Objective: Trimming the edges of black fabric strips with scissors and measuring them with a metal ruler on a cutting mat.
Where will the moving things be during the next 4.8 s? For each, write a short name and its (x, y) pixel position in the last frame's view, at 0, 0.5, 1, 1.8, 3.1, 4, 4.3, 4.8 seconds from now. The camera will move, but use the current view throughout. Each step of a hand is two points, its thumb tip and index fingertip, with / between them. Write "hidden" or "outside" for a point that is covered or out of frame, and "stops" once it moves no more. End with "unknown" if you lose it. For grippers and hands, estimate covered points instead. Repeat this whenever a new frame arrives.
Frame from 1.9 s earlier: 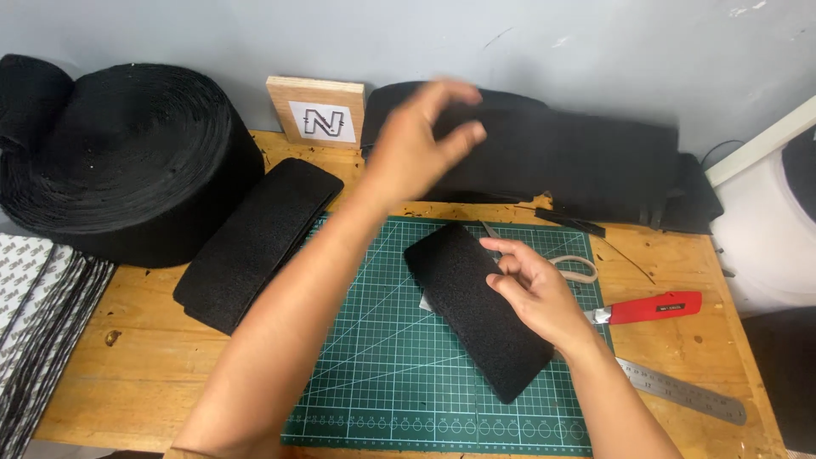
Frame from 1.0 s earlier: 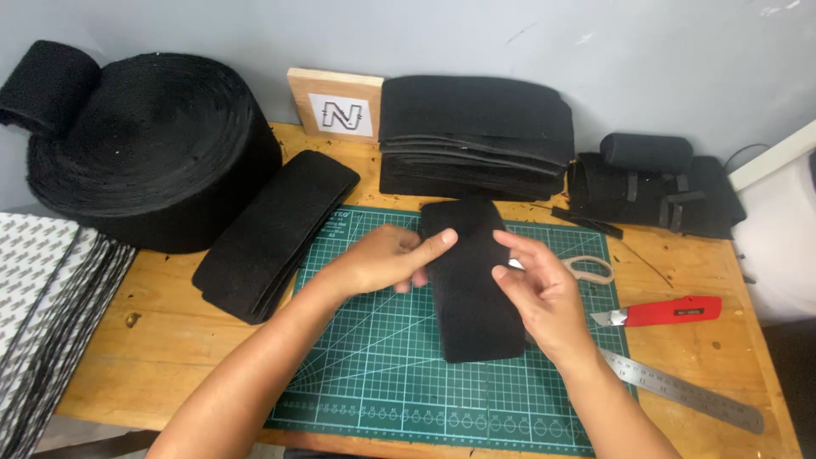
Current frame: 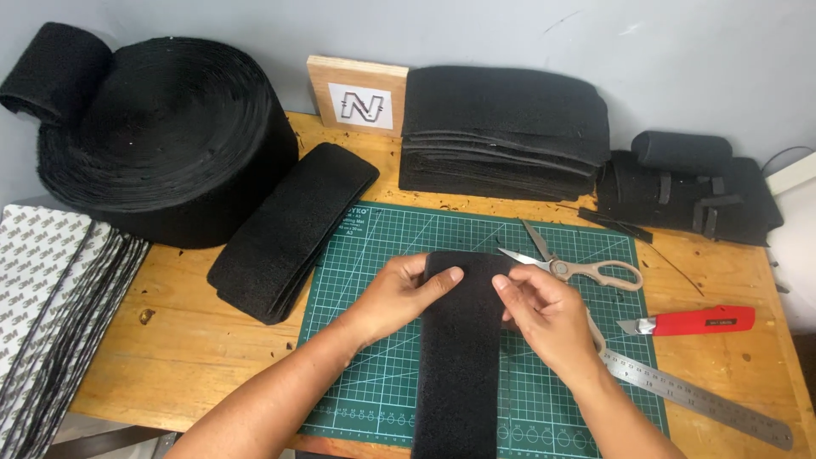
black fabric strip: (460, 360) (440, 361) (440, 351) (438, 355) (431, 356) (449, 369) (447, 371) (436, 358)
beige-handled scissors: (565, 270) (565, 270) (563, 270) (587, 250) (512, 265) (547, 276) (548, 275) (536, 264)
left hand: (461, 274)/(466, 273) (453, 261)/(461, 254) (448, 263)/(439, 255) (451, 267)/(446, 245) (449, 262)/(442, 259) (459, 279)/(479, 265) (464, 286)/(481, 272) (449, 264)/(454, 271)
right hand: (503, 285)/(500, 285) (500, 286)/(493, 289) (553, 296)/(577, 254) (558, 275)/(581, 247) (538, 295)/(498, 259) (504, 293)/(509, 285) (507, 293)/(510, 283) (513, 294)/(499, 254)

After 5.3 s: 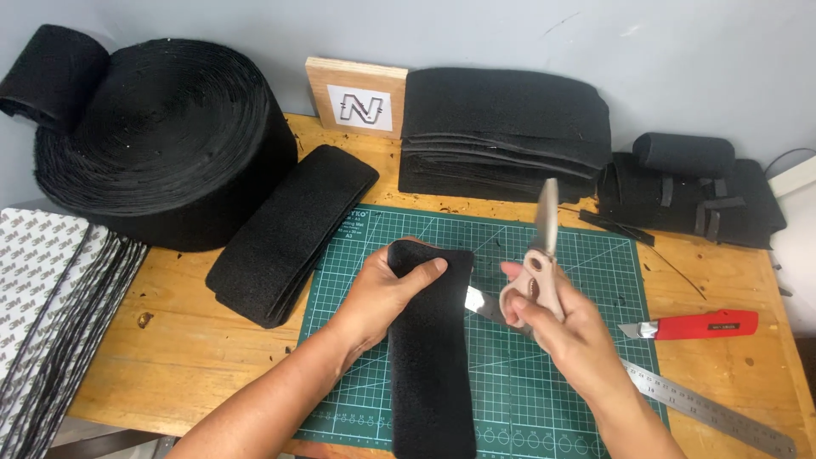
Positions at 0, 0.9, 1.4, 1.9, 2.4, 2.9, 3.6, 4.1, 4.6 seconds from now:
black fabric strip: (431, 353) (433, 352) (432, 349) (427, 356) (420, 359) (440, 372) (436, 378) (429, 371) (425, 365)
beige-handled scissors: (538, 265) (529, 265) (498, 266) (483, 296) (489, 293) (517, 269) (498, 273) (533, 258) (492, 293)
left hand: (443, 263)/(440, 260) (445, 261)/(433, 260) (446, 263)/(428, 253) (447, 265)/(423, 269) (444, 264)/(412, 276) (456, 290)/(467, 270) (464, 286)/(454, 282) (447, 275)/(441, 265) (446, 270)/(434, 269)
right hand: (515, 302)/(503, 262) (517, 289)/(504, 264) (511, 321)/(494, 260) (482, 344)/(475, 300) (483, 339)/(476, 290) (486, 309)/(499, 275) (475, 318)/(482, 287) (513, 291)/(529, 256) (481, 339)/(480, 308)

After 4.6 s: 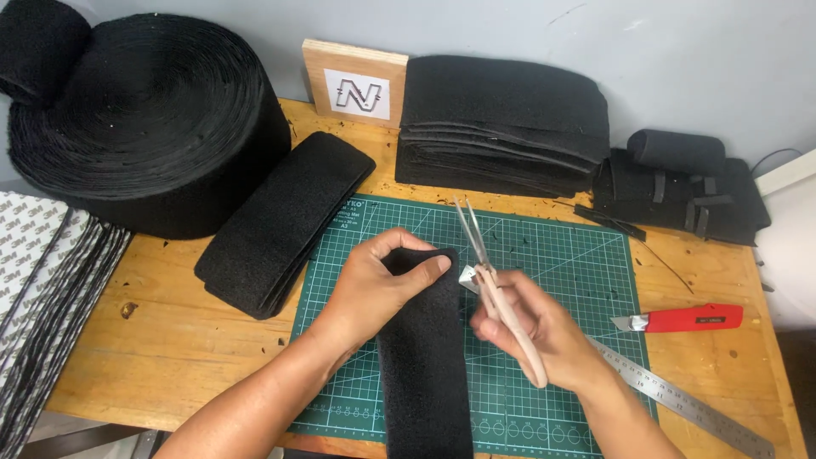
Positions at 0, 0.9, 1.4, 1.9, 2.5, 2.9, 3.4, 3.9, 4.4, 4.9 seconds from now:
black fabric strip: (423, 358) (421, 365) (419, 366) (416, 367) (415, 368) (414, 369) (416, 369) (416, 368) (414, 368) (407, 371)
beige-handled scissors: (491, 286) (479, 296) stops
left hand: (446, 262)/(433, 261) (451, 270)/(438, 269) (452, 272)/(440, 272) (452, 274)/(440, 274) (450, 274)/(438, 276) stops
right hand: (480, 332)/(478, 300) (472, 341)/(464, 303) (471, 340)/(461, 299) (470, 342)/(462, 301) (471, 343)/(462, 305) (472, 343)/(464, 307) (471, 345)/(462, 305) (470, 339)/(461, 306) (469, 339)/(463, 310) (474, 340)/(466, 303)

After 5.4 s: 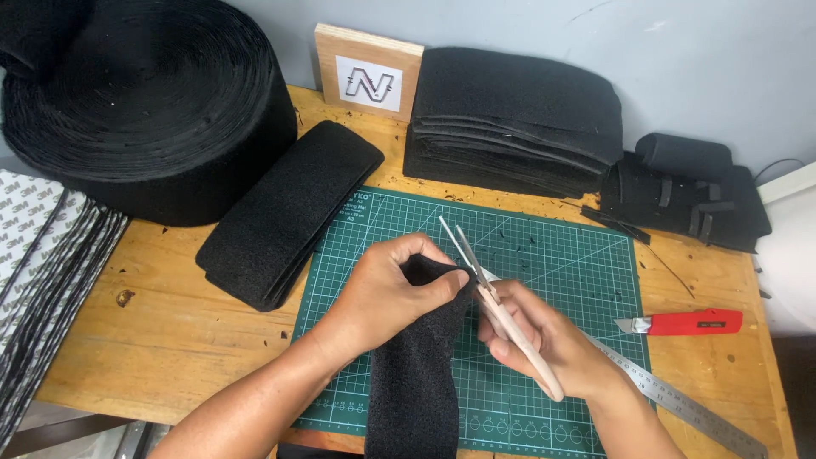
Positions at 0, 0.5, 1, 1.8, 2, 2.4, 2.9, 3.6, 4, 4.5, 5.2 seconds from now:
beige-handled scissors: (491, 301) (488, 303) (489, 302) (486, 306) (488, 308) (488, 308) (485, 305) (495, 311) (493, 313) (495, 316) (528, 268)
left hand: (462, 277)/(446, 280) (462, 281)/(448, 284) (461, 280)/(446, 285) (457, 285)/(448, 285) (461, 289)/(450, 290) (460, 288)/(451, 288) (459, 287)/(452, 287) (464, 293)/(454, 289) (464, 294)/(454, 293) (462, 293)/(453, 291) (463, 266)/(459, 265)
right hand: (490, 347)/(474, 306) (489, 351)/(474, 307) (489, 347)/(476, 309) (489, 351)/(478, 313) (492, 357)/(475, 311) (490, 358)/(473, 313) (486, 352)/(480, 314) (499, 362)/(482, 317) (496, 364)/(482, 319) (496, 362)/(482, 317) (510, 311)/(504, 275)

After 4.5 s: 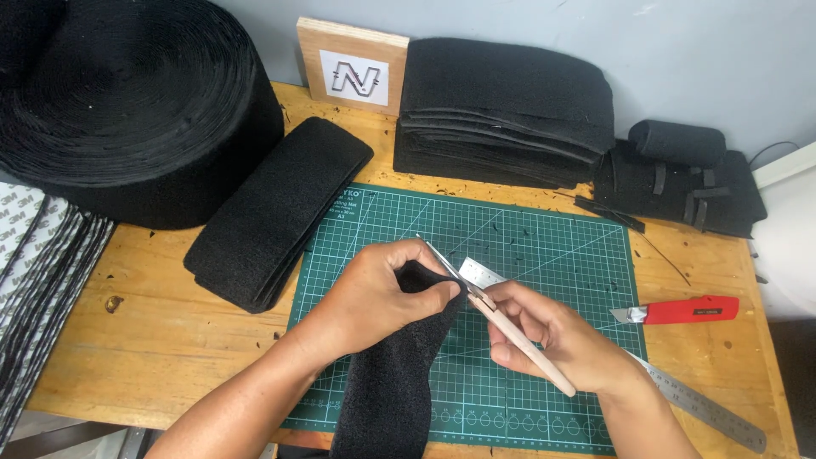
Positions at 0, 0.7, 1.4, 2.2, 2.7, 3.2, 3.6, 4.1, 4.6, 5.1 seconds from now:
black fabric strip: (390, 372) (418, 361) (463, 352) (458, 348) (449, 340) (439, 345) (436, 351) (440, 366) (452, 397) (455, 392)
beige-handled scissors: (488, 310) (520, 260) (562, 241) (570, 225) (553, 243) (555, 237) stops
metal ruler: (644, 370) (644, 370) (644, 370) (644, 370) (644, 370) (644, 370) (638, 365) (651, 382) (629, 396) (593, 355)
left hand: (453, 288)/(444, 287) (454, 261)/(450, 260) (465, 267)/(477, 258) (441, 263)/(451, 263) (432, 249)/(451, 248) (438, 257)/(445, 244) (436, 267)/(429, 224) (460, 367)/(440, 312) (476, 413)/(448, 346) (476, 412)/(444, 354)
right hand: (489, 356)/(475, 312) (502, 305)/(496, 268) (515, 277)/(540, 240) (533, 271)/(558, 231) (565, 290)/(577, 238) (577, 298)/(586, 276) (570, 341)/(581, 329) (572, 339)/(589, 325) (573, 370)/(562, 315) (551, 367)/(524, 332)

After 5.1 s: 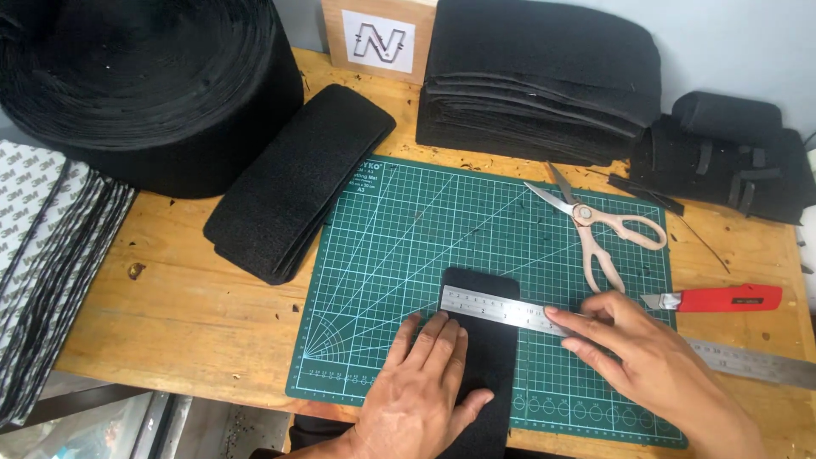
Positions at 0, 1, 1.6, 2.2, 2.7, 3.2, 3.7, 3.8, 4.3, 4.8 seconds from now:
metal ruler: (635, 338) (621, 283) (632, 262) (661, 264) (659, 268) (656, 267) (667, 265) (666, 266) (638, 274) (610, 284)
right hand: (574, 350)/(547, 314) (570, 337)/(542, 304) (568, 331)/(539, 296) (566, 334)/(536, 298) (566, 334)/(537, 300) (566, 333)/(537, 299) (565, 332)/(537, 298) (567, 333)/(538, 299) (567, 336)/(536, 301) (565, 339)/(539, 305)

